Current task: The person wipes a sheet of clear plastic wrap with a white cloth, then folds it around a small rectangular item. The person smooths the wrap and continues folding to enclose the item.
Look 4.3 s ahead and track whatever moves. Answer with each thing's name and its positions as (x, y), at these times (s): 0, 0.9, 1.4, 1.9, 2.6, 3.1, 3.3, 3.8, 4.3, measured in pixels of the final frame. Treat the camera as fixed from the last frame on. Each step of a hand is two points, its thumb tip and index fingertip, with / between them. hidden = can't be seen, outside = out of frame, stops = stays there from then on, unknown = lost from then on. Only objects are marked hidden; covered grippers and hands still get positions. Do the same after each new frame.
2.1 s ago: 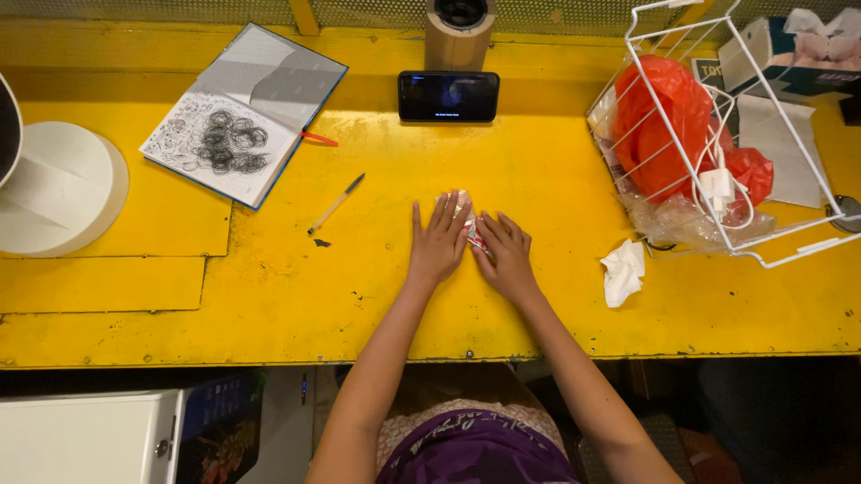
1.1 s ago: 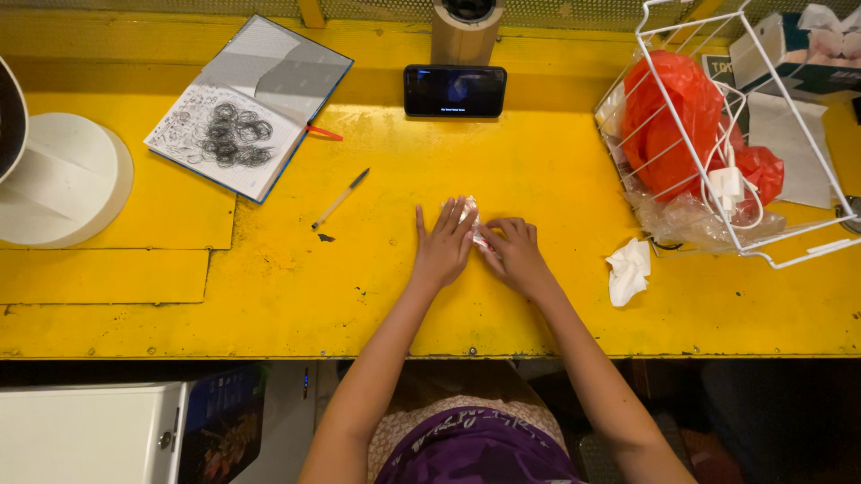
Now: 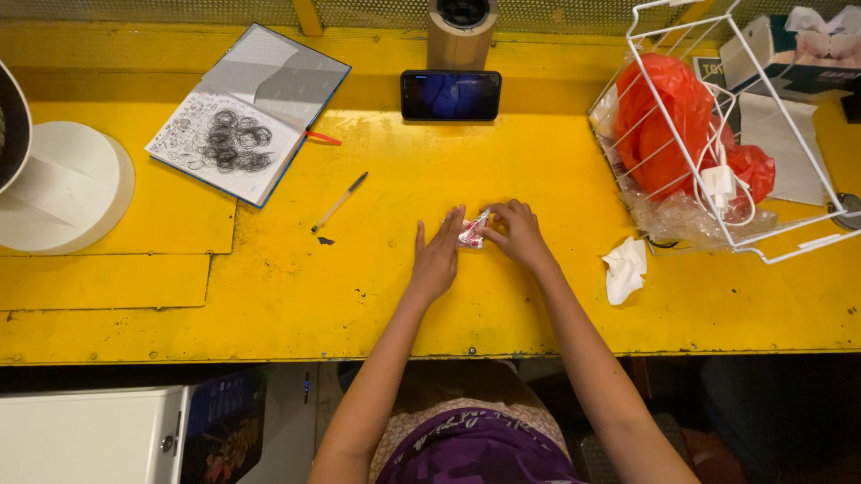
clear printed plastic bag: (472, 231) (447, 245) (450, 246) (454, 247) (440, 237) (443, 246) (445, 246) (458, 242) (460, 245)
left hand: (452, 246)/(460, 209) (438, 251)/(434, 232) (436, 251)/(437, 238) (460, 266)/(447, 241) (429, 252)/(426, 233) (426, 256)/(421, 234) (428, 256)/(429, 236) (438, 259)/(441, 234) (441, 258)/(444, 236)
right hand: (480, 232)/(486, 214) (461, 246)/(457, 240) (459, 247)/(461, 243) (462, 245)/(462, 236) (457, 248)/(481, 207) (449, 251)/(459, 215) (447, 249)/(460, 215) (465, 241)/(475, 216) (467, 243)/(476, 225)

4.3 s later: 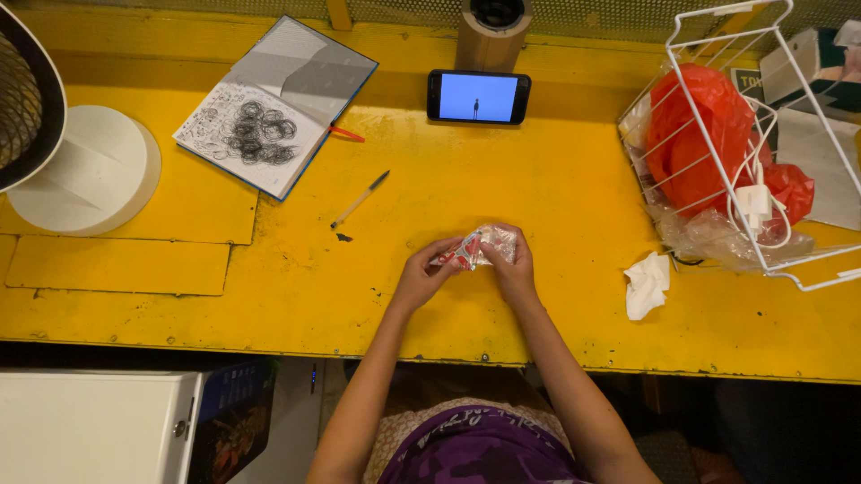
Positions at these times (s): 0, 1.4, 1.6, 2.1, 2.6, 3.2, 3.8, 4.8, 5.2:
clear printed plastic bag: (478, 247) (446, 240) (437, 242) (395, 243) (418, 240) (444, 206) (446, 217) (454, 247) (475, 251)
left hand: (457, 260)/(461, 238) (433, 261)/(424, 249) (392, 243)/(406, 228) (426, 246)/(429, 250) (441, 261)/(437, 251) (461, 261)/(454, 258) (442, 256)/(430, 221) (427, 261)/(411, 242) (423, 273)/(427, 267)
right hand: (484, 246)/(494, 228) (509, 234)/(508, 222) (510, 236)/(507, 223) (496, 244)/(497, 238) (498, 265)/(494, 265) (482, 271)/(477, 256) (506, 252)/(490, 249) (525, 256)/(523, 253) (532, 265)/(536, 252)

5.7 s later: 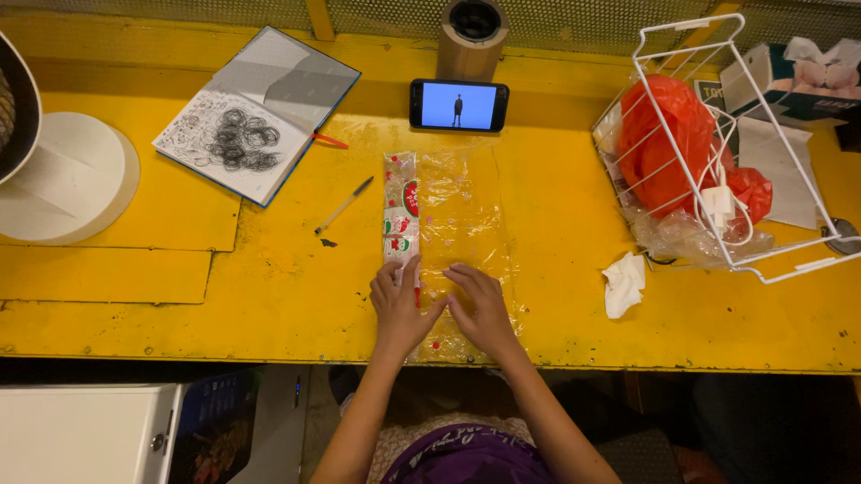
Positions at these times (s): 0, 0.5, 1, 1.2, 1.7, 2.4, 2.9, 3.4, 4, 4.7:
clear printed plastic bag: (448, 251) (458, 251) (454, 255) (451, 255) (452, 252) (472, 254) (486, 256) stops
crumpled white cloth: (623, 284) (623, 284) (623, 284) (623, 284) (623, 284) (624, 269) (423, 282) (454, 267) (530, 253) (449, 294)
left hand: (443, 299)/(415, 256) (384, 294)/(372, 260) (396, 295)/(379, 269) (364, 297)/(347, 273) (371, 284)/(360, 262) (416, 312)/(380, 276) (430, 312)/(398, 265) (428, 303)/(396, 266) stops
right hand: (452, 299)/(452, 274) (490, 298)/(487, 279) (493, 296)/(488, 285) (506, 288)/(502, 276) (509, 288)/(513, 267) (628, 284)/(628, 268) (431, 312)/(426, 282) (461, 294)/(459, 267) (537, 272)/(537, 253) (472, 324)/(454, 298)

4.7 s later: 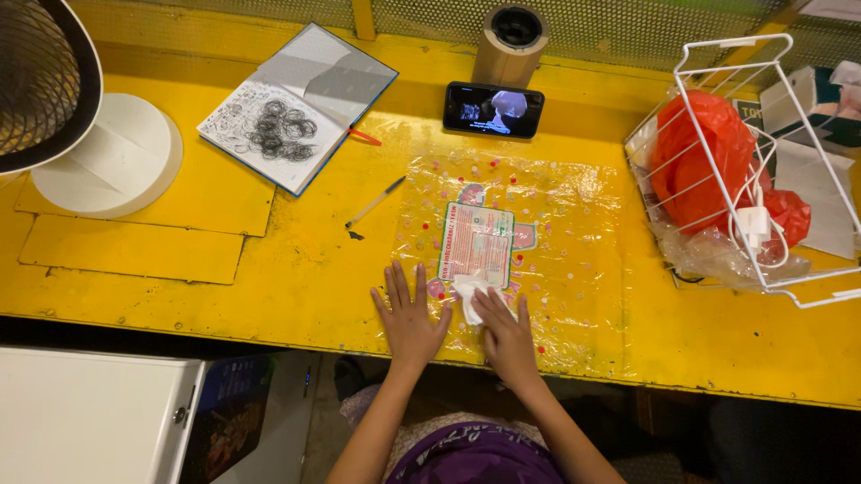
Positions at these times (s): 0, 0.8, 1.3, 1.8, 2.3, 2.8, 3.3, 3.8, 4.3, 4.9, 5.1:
clear printed plastic bag: (509, 262) (509, 263) (509, 265) (503, 268) (515, 277) stops
crumpled white cloth: (470, 296) (454, 312) (524, 302) (491, 290) (459, 292) (537, 278) (485, 277) (489, 277) (568, 275) (473, 272) (509, 263)
left hand: (447, 303)/(418, 265) (440, 300)/(416, 265) (439, 300)/(417, 266) (448, 322)/(418, 281) (452, 302)/(433, 271) (453, 304)/(435, 271) (453, 305)/(435, 272) (453, 305)/(434, 272) (453, 306)/(434, 273) (453, 305)/(428, 271) (453, 305)/(428, 270)
right hand: (489, 328)/(473, 300) (460, 323)/(463, 313) (526, 312)/(531, 309) (495, 299)/(499, 292) (460, 305)/(455, 292) (540, 288)/(538, 281) (489, 289)/(489, 278) (492, 278)/(491, 271) (570, 278)/(572, 271) (472, 276)/(469, 271) (511, 265)/(511, 261)

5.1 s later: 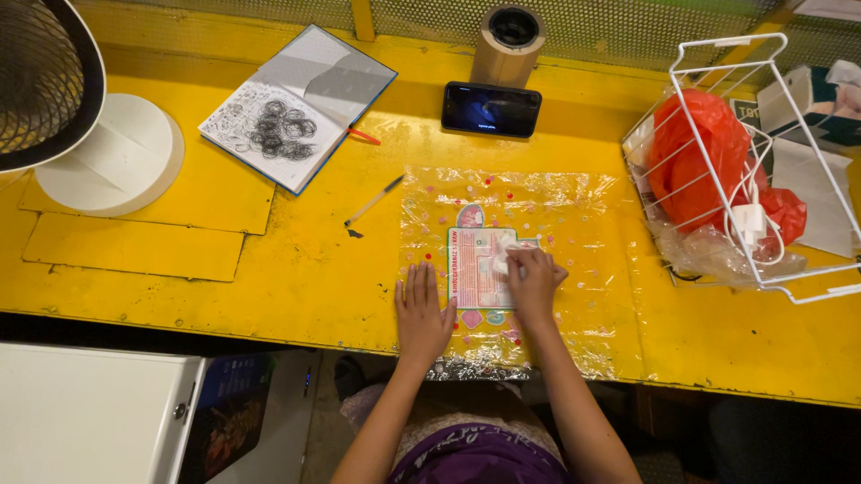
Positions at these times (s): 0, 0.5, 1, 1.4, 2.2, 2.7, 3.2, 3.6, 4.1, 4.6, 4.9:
clear printed plastic bag: (515, 274) (529, 288) (527, 286) (529, 288) (539, 297) stops
crumpled white cloth: (507, 258) (551, 265) (475, 261) (564, 249) (487, 255) (506, 249) (503, 254) (493, 259) (493, 263) (492, 260) (498, 269)
left hand: (452, 300)/(427, 266) (440, 300)/(425, 276) (449, 274)/(437, 244) (450, 276)/(437, 244) (470, 305)/(435, 243) (469, 301)/(446, 247) (493, 285)/(484, 252) (494, 287)/(478, 248) stops
right hand: (510, 261)/(510, 257) (556, 269)/(559, 264) (478, 270)/(477, 265) (567, 256)/(566, 253) (491, 261)/(491, 257) (509, 256)/(511, 251) (511, 256)/(512, 250) (495, 264)/(493, 255) (498, 271)/(494, 262) (495, 272)/(488, 256) (507, 284)/(498, 272)

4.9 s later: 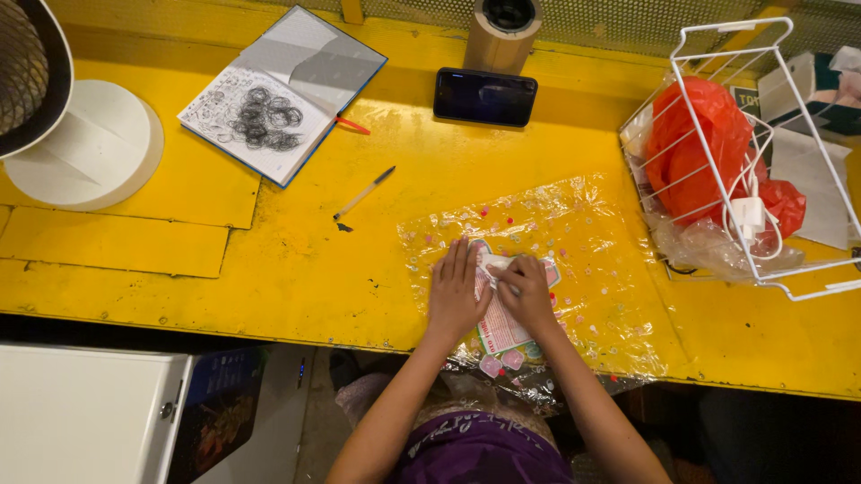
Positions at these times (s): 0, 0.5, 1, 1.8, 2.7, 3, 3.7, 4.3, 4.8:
clear printed plastic bag: (538, 293) (537, 304) (533, 305) (534, 309) (469, 241) (472, 245) (505, 241) (509, 242) (506, 231)
crumpled white cloth: (492, 268) (448, 267) (514, 230) (543, 211) (466, 248) (523, 225) (468, 286) (543, 258) (476, 292)
left hand: (488, 284)/(471, 245) (447, 295)/(424, 240) (455, 295)/(421, 234) (455, 301)/(418, 233) (445, 284)/(419, 251) (459, 295)/(421, 251) (472, 313)/(453, 259) (456, 304)/(442, 274) (460, 299)/(443, 264)
right hand: (501, 283)/(492, 271) (452, 281)/(440, 264) (513, 244)/(505, 229) (541, 226)/(537, 208) (474, 267)/(463, 245) (523, 241)/(515, 225) (468, 306)/(457, 284) (540, 276)/(533, 259) (479, 312)/(468, 288)

